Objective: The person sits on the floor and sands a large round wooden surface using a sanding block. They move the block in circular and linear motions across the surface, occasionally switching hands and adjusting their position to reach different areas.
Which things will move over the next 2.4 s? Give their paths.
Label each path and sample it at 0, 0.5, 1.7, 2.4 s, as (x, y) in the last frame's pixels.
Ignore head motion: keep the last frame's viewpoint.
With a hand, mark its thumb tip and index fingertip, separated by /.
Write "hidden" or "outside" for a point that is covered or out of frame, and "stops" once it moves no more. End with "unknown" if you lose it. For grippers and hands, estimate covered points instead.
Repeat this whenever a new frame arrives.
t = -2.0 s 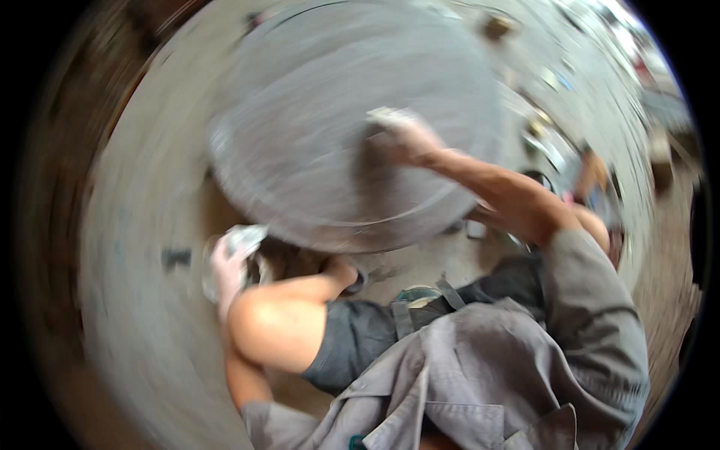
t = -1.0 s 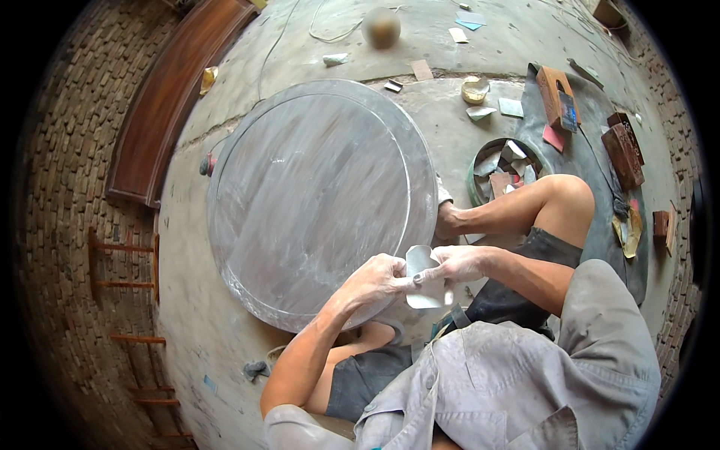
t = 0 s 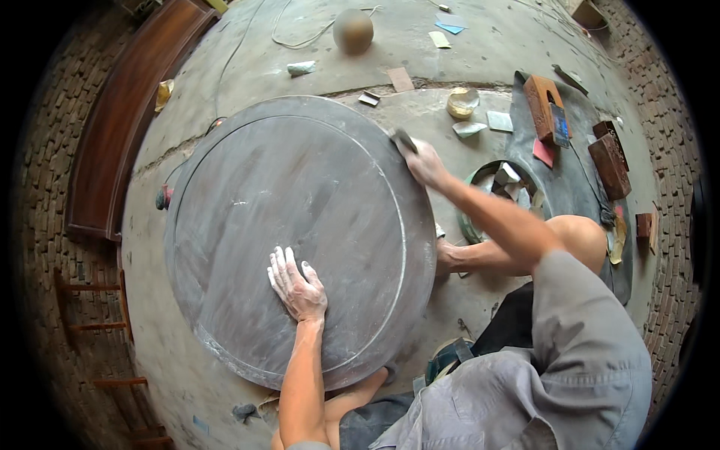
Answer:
folded gray-white sandpaper: (404, 141) (369, 106) (441, 241) (440, 249)
right hand: (403, 141)/(402, 144) (375, 114)/(376, 116) (435, 249)/(428, 243) (430, 270)/(432, 257)

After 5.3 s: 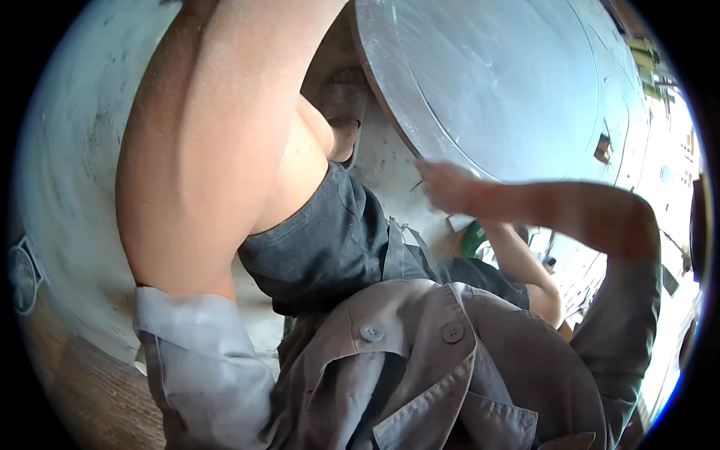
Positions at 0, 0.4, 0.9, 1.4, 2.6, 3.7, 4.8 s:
folded gray-white sandpaper: hidden hidden (412, 197) (466, 195) (479, 209) (516, 196) (557, 172)
right hand: (416, 184)/(407, 165) (438, 207)/(424, 183) (425, 209)/(413, 179) (459, 212)/(476, 191) (493, 207)/(483, 204) (533, 194)/(525, 193) (569, 160)/(564, 163)

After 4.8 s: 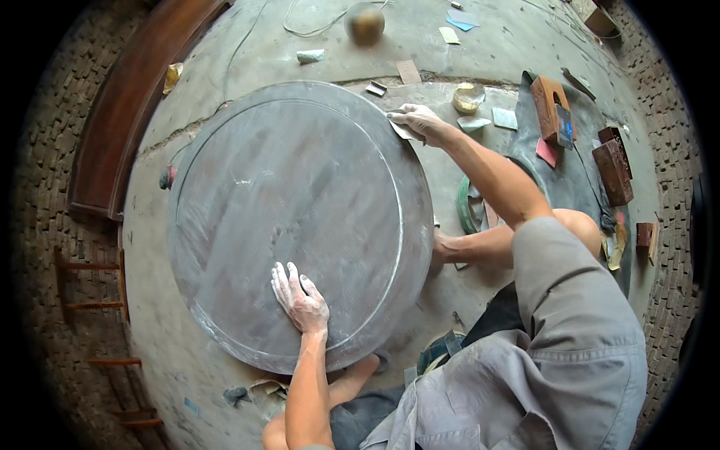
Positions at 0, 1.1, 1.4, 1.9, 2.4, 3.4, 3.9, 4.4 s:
folded gray-white sandpaper: (403, 127) (425, 282) (427, 280) (412, 328) (419, 321) hidden hidden hidden
left hand: (303, 279)/(290, 265) (300, 267)/(288, 254) (300, 266)/(289, 253) (301, 265)/(289, 252) (302, 266)/(292, 253) (305, 262)/(293, 252) stops
right hand: (384, 113)/(391, 117) (428, 258)/(426, 267) (426, 261)/(427, 271) (408, 305)/(413, 312) (410, 328)/(415, 323) (427, 303)/(414, 306) (412, 321)/(399, 322) (399, 334)/(387, 334)

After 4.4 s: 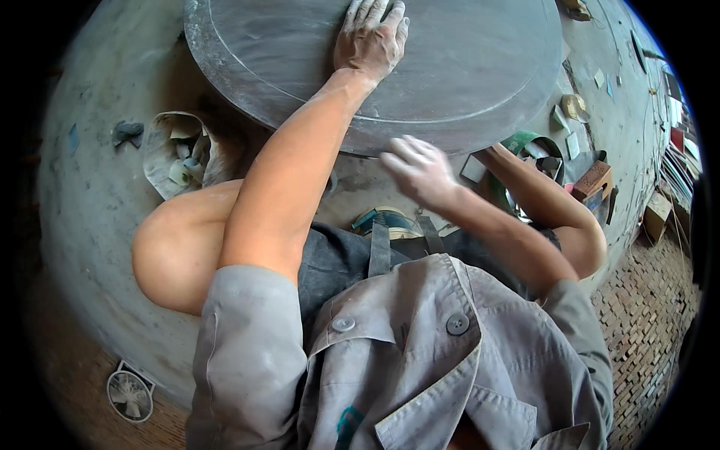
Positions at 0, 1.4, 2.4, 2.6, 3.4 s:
folded gray-white sandpaper: hidden (429, 153) (330, 199) (330, 183) (329, 163)
left hand: (405, 20)/(398, 3) (408, 150)/(391, 144) (309, 179)/(306, 171) (309, 156)/(312, 154) (299, 136)/(301, 140)
right hand: (399, 172)/(391, 160) (422, 158)/(426, 155) (466, 155)/(459, 141) (492, 150)/(475, 131) (519, 113)/(491, 96)

